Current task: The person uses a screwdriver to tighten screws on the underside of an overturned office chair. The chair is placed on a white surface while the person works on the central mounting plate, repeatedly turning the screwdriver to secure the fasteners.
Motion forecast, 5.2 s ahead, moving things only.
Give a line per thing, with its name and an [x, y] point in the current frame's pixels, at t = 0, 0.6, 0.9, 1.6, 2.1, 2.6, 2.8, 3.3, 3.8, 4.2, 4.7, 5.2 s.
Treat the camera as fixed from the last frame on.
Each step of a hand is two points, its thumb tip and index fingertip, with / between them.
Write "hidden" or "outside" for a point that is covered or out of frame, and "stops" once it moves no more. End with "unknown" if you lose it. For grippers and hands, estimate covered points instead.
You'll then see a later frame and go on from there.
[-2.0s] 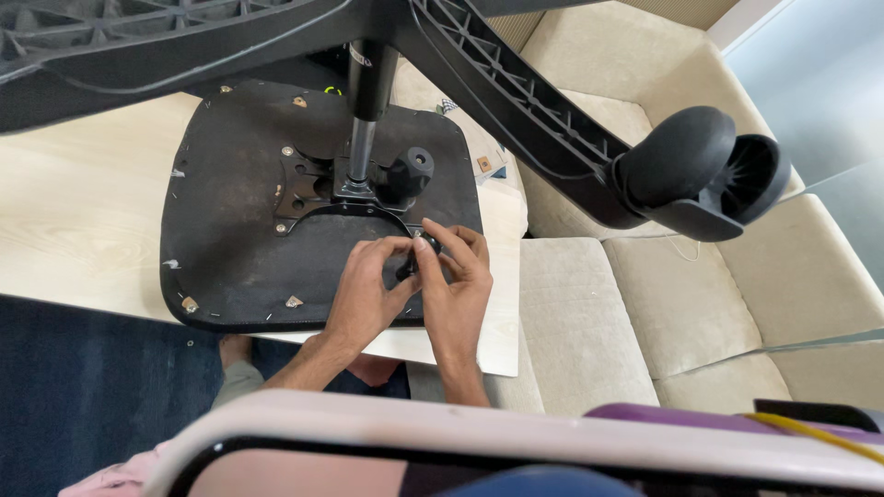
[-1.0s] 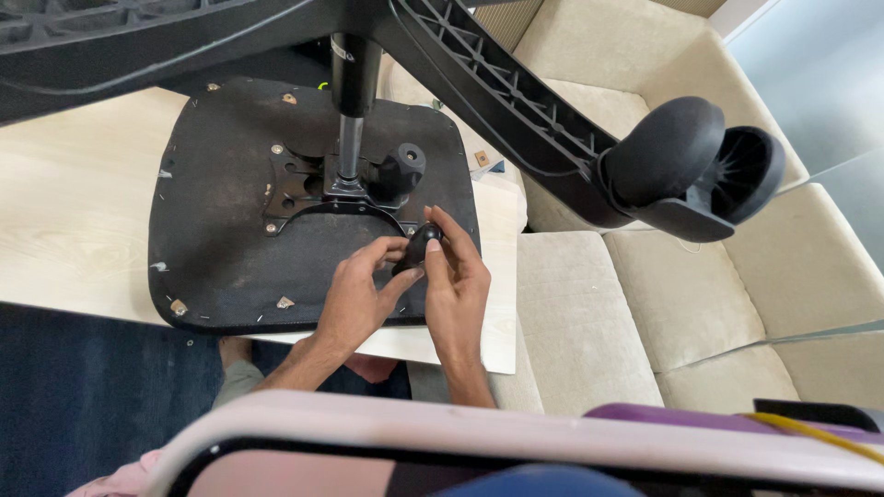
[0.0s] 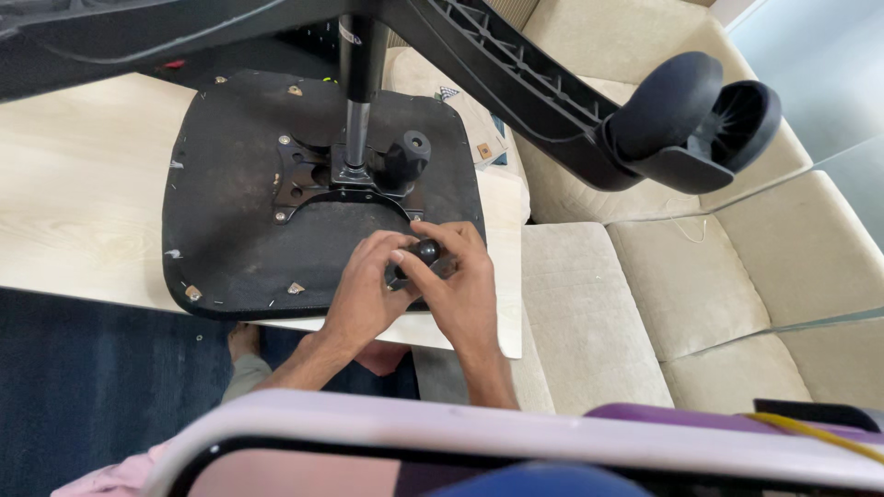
black-handled screwdriver: [412, 262] [413, 255] [409, 258] [398, 253] [403, 284] [404, 281] [403, 272] [405, 275] [411, 283] [411, 277] [414, 272] [408, 269]
left hand: [421, 284]/[413, 245] [416, 278]/[413, 264] [415, 273]/[402, 249] [404, 277]/[405, 250] [411, 297]/[410, 261] [406, 291]/[405, 260] [407, 289]/[413, 260] [420, 288]/[418, 264] [415, 295]/[414, 262] [413, 295]/[412, 262] [414, 290]/[414, 257] [415, 283]/[411, 261]
right hand: [402, 257]/[413, 229] [397, 246]/[406, 211] [395, 241]/[404, 226] [391, 256]/[391, 222] [387, 275]/[393, 255] [386, 282]/[400, 250] [389, 280]/[393, 234] [403, 276]/[396, 247] [389, 285]/[408, 254] [399, 283]/[413, 262] [398, 275]/[406, 240] [411, 268]/[402, 238]

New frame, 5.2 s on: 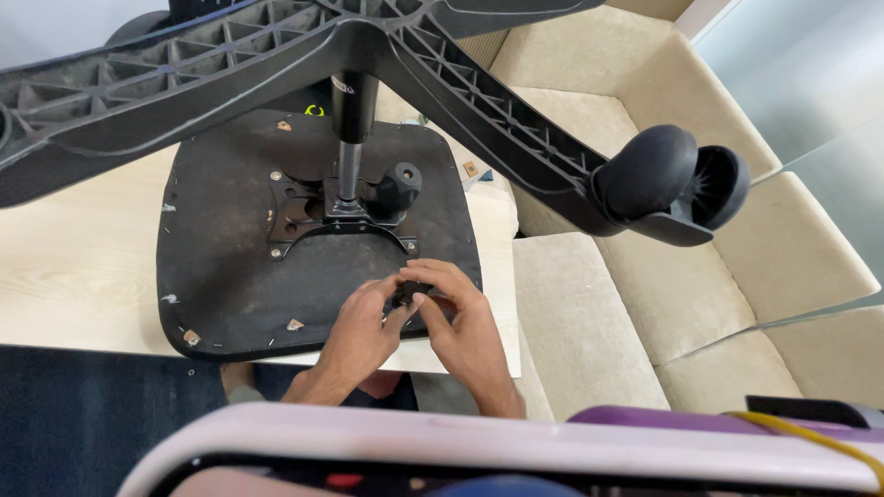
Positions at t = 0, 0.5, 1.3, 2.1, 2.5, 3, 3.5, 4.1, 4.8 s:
black-handled screwdriver: [407, 294] [414, 296] [415, 293] [413, 275] [412, 281] [409, 279] [396, 286] [409, 282] [401, 281]
left hand: [413, 305]/[408, 284] [419, 312]/[415, 280] [418, 314]/[416, 279] [403, 291]/[415, 275] [422, 307]/[419, 270] [409, 293]/[415, 283] [411, 297]/[408, 273] [409, 300]/[407, 276] [408, 297]/[398, 286]
right hand: [411, 297]/[401, 268] [408, 295]/[415, 272] [402, 293]/[415, 265] [398, 267]/[426, 258] [416, 271]/[429, 253] [403, 270]/[421, 252] [392, 278]/[410, 259] [415, 291]/[415, 258] [395, 270]/[417, 269]

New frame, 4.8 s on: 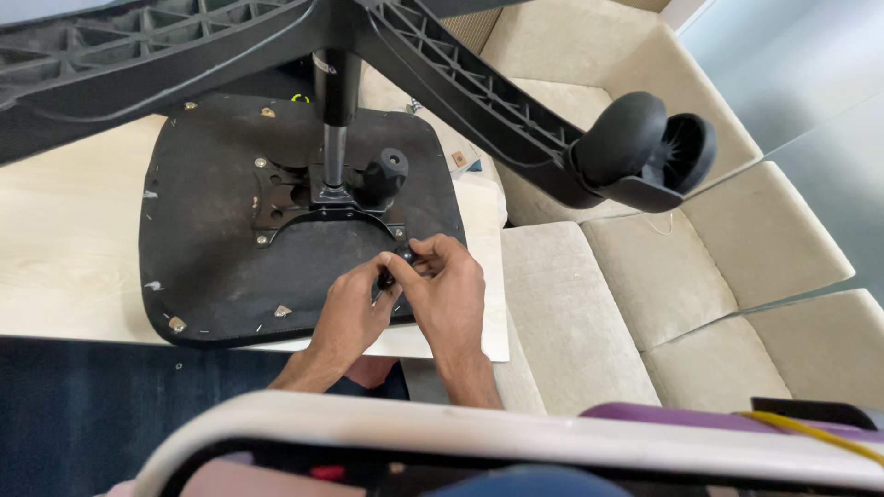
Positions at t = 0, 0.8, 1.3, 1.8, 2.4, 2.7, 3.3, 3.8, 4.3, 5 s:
right hand: [388, 257]/[409, 256] [387, 240]/[413, 252] [378, 240]/[412, 256] [391, 248]/[408, 233] [392, 262]/[392, 242] [402, 261]/[398, 233] [401, 264]/[400, 234] [409, 263]/[408, 239] [402, 257]/[408, 235] [395, 269]/[387, 237]

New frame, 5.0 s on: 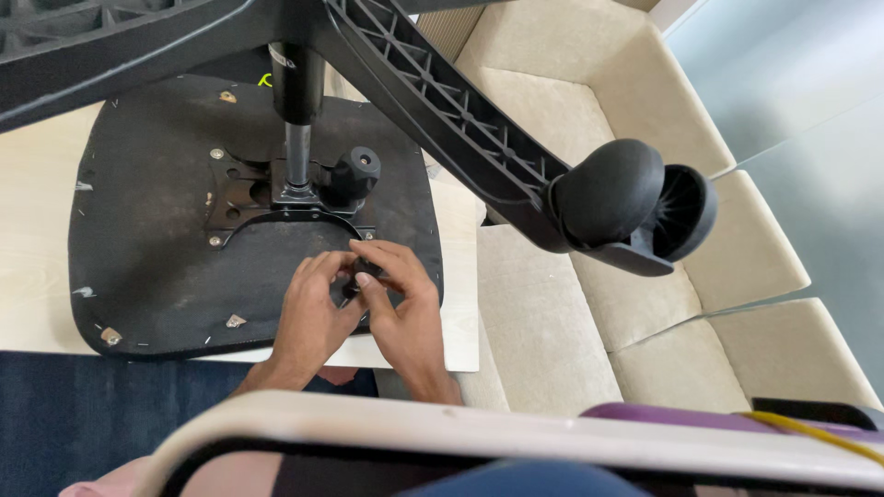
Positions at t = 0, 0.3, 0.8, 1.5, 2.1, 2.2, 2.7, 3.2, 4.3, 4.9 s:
black-handled screwdriver: [358, 273] [377, 262] [374, 266] [367, 275] [370, 281] [371, 284] [369, 274] [375, 273] [364, 273] [357, 271]
left hand: [371, 289]/[357, 263] [380, 285]/[367, 248] [372, 291]/[374, 267] [383, 299]/[377, 257] [378, 304]/[368, 272] [380, 301]/[370, 274] [371, 303]/[361, 286] [350, 311]/[348, 307] stops
right hand: [358, 274]/[349, 240] [369, 258]/[376, 223] [362, 258]/[374, 229] [368, 270]/[368, 246] [366, 270]/[381, 259] [368, 260]/[382, 258] [370, 257]/[381, 240] [363, 246]/[403, 256] [370, 266]/[407, 268] [344, 237]/[396, 265]

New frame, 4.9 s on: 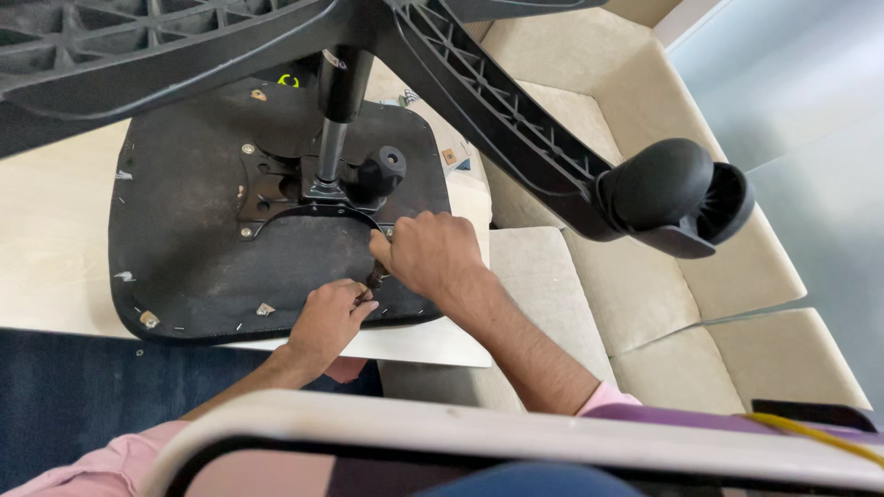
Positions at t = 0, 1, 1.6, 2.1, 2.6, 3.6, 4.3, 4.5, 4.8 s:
right hand: [375, 235]/[421, 264] [387, 233]/[429, 260] [392, 279]/[395, 260] [372, 249]/[403, 257] [402, 273]/[407, 254] [392, 242]/[432, 271] [384, 279]/[422, 281] [414, 276]/[385, 258] [381, 262]/[395, 239]

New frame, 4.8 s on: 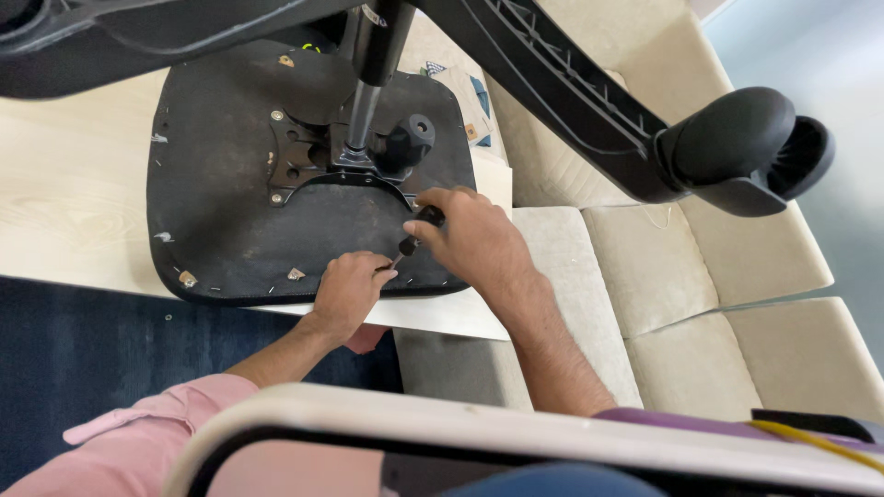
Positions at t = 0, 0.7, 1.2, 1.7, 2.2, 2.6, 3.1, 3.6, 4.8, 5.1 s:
right hand: [414, 231]/[427, 208] [411, 227]/[433, 232] [449, 233]/[449, 216] [423, 203]/[463, 218] [448, 248]/[449, 228] [442, 213]/[470, 246] [442, 250]/[427, 216] [412, 227]/[437, 218] [442, 250]/[446, 227] [418, 248]/[433, 230]

